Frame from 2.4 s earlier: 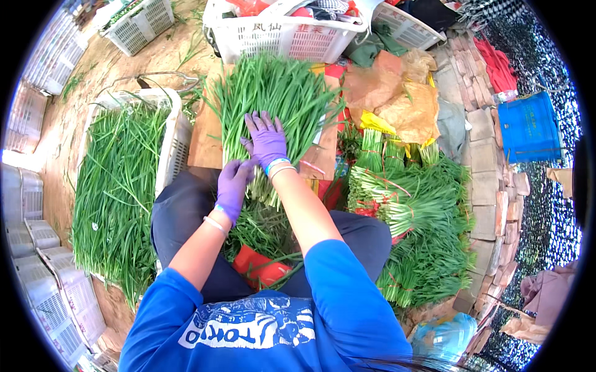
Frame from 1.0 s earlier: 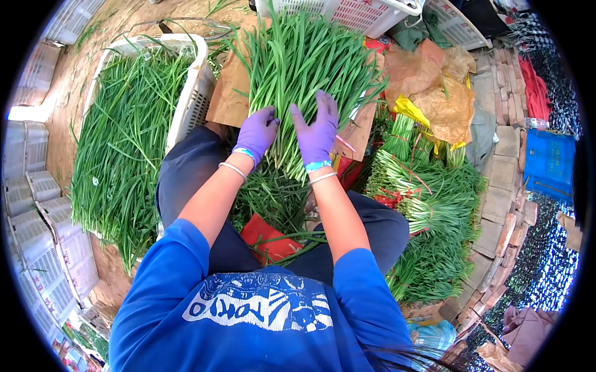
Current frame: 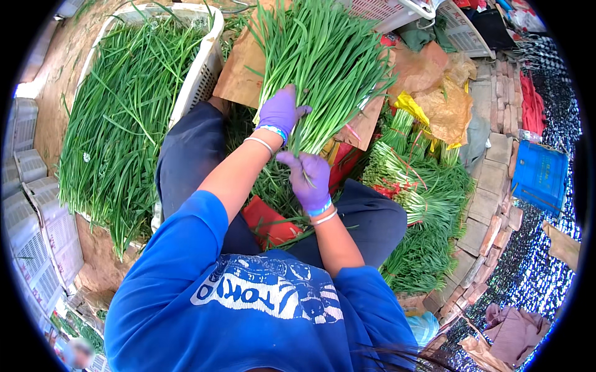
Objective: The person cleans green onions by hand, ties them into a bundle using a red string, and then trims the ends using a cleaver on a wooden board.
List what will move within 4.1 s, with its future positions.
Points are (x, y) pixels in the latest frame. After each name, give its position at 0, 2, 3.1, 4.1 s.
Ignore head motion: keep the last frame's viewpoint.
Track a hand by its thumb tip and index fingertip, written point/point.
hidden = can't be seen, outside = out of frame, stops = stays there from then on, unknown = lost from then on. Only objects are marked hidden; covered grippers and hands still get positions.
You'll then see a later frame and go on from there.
left hand: (310, 111)/(293, 97) (309, 105)/(291, 93) (293, 136)/(298, 124) (297, 145)/(302, 135)
right hand: (291, 158)/(290, 157) (350, 129)/(342, 128) (275, 193)/(277, 179) (277, 201)/(280, 186)

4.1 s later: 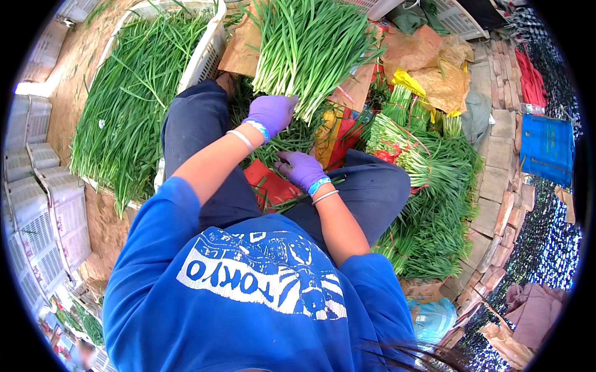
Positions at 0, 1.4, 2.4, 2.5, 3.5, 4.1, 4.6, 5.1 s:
left hand: (295, 111)/(299, 102) (289, 100)/(288, 99) (319, 105)/(317, 90) (317, 107)/(313, 98) (279, 142)/(279, 142) (281, 126)/(284, 121) (281, 99)/(281, 104) (280, 100)/(282, 99)
right hand: (278, 166)/(281, 155) (272, 165)/(275, 153) (272, 164)/(275, 152) (274, 165)/(276, 153) (314, 130)/(312, 126) stops

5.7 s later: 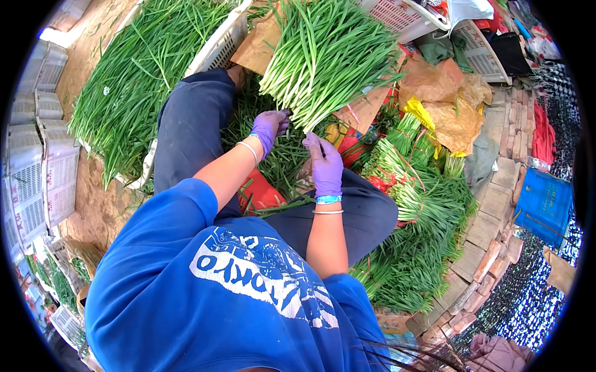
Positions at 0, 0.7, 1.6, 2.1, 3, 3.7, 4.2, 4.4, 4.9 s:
large bunch of green onions: (326, 58) (326, 58) (326, 58) (326, 58) (326, 61) (316, 43) (314, 50) (316, 46) (322, 45)
left hand: (285, 114)/(289, 115) (291, 111)/(292, 114) (281, 95)/(281, 95) (287, 146)/(284, 150) (277, 67)/(281, 64) (284, 67)/(280, 67) (288, 65)/(282, 66) (288, 56)/(279, 57) (299, 85)/(298, 46)
right hand: (315, 142)/(312, 136) (315, 143)/(313, 136) (313, 141)/(310, 136) (348, 132)/(344, 126) (348, 116)/(348, 110) (287, 59)/(290, 62) (298, 59)/(297, 64) (317, 62)/(313, 61) (342, 74)/(337, 75)

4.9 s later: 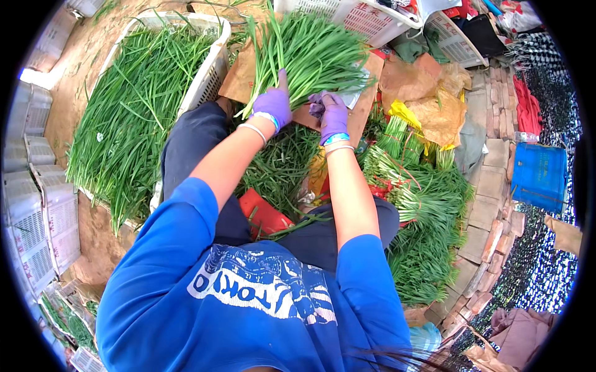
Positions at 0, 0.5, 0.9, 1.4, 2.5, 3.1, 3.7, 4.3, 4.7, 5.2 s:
handful of green onions: hidden hidden (280, 65) (301, 30) (144, 143) (136, 141) stops
left hand: (286, 109)/(280, 71) (297, 94)/(296, 94) (297, 110)/(291, 91) (293, 62)/(298, 58) (167, 190)/(136, 181) (209, 122)/(208, 95) (249, 91)/(256, 88) (251, 89)/(260, 81) (262, 85)/(264, 84) (265, 85)/(265, 85)
right hand: (326, 92)/(321, 94) (304, 111)/(300, 109) (293, 107)/(292, 102) (292, 113)/(289, 116) (310, 110)/(308, 111) (303, 113)/(306, 101) (334, 116)/(330, 110) (338, 105)/(335, 97) (332, 112)/(330, 107) (335, 112)/(335, 106)

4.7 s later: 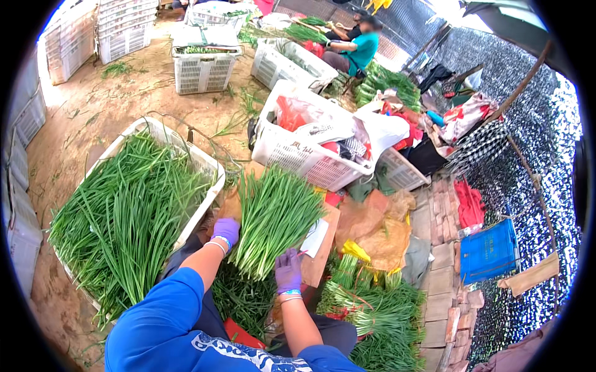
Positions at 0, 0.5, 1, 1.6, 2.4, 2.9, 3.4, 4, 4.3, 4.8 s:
red string: (302, 253) hidden hidden hidden (258, 239) (259, 240) (255, 239) stops
left hand: (237, 225)/(238, 224) (240, 225)/(239, 225) (262, 241)/(260, 241) (256, 239)/(254, 238) (256, 242)/(248, 224) (255, 240)/(251, 226) (255, 242)/(257, 234) (254, 244)/(255, 238) stops
right hand: (296, 256)/(294, 251) (298, 255)/(297, 249) (269, 240)/(265, 239) (255, 239)/(257, 238) (264, 240)/(266, 242) (264, 242)/(266, 244) (259, 244)/(261, 244) stops

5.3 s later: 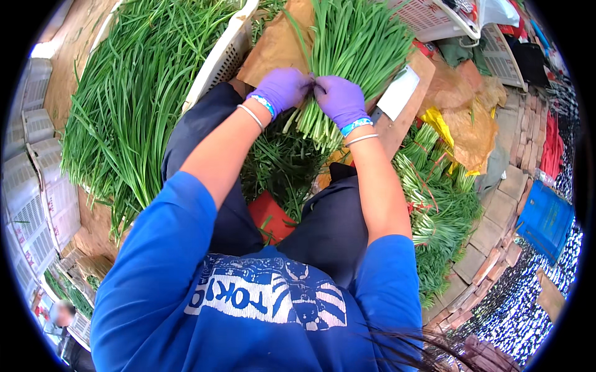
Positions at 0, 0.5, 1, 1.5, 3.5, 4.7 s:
large bunch of green onions: (343, 63) (337, 53) (340, 44) (316, 99) (327, 58) (342, 70)
red string: (311, 86) (325, 85) (331, 103) (339, 132) stops
left hand: (308, 88)/(308, 84) (301, 73)/(301, 81) (321, 57)/(324, 65) (302, 110)/(312, 111) (274, 30)/(282, 34) (319, 109)/(327, 111)
right hand: (317, 87)/(319, 84) (303, 84)/(365, 76) (304, 81)/(355, 67) (352, 128)/(327, 119) (403, 64)/(422, 53) (331, 121)/(375, 103)

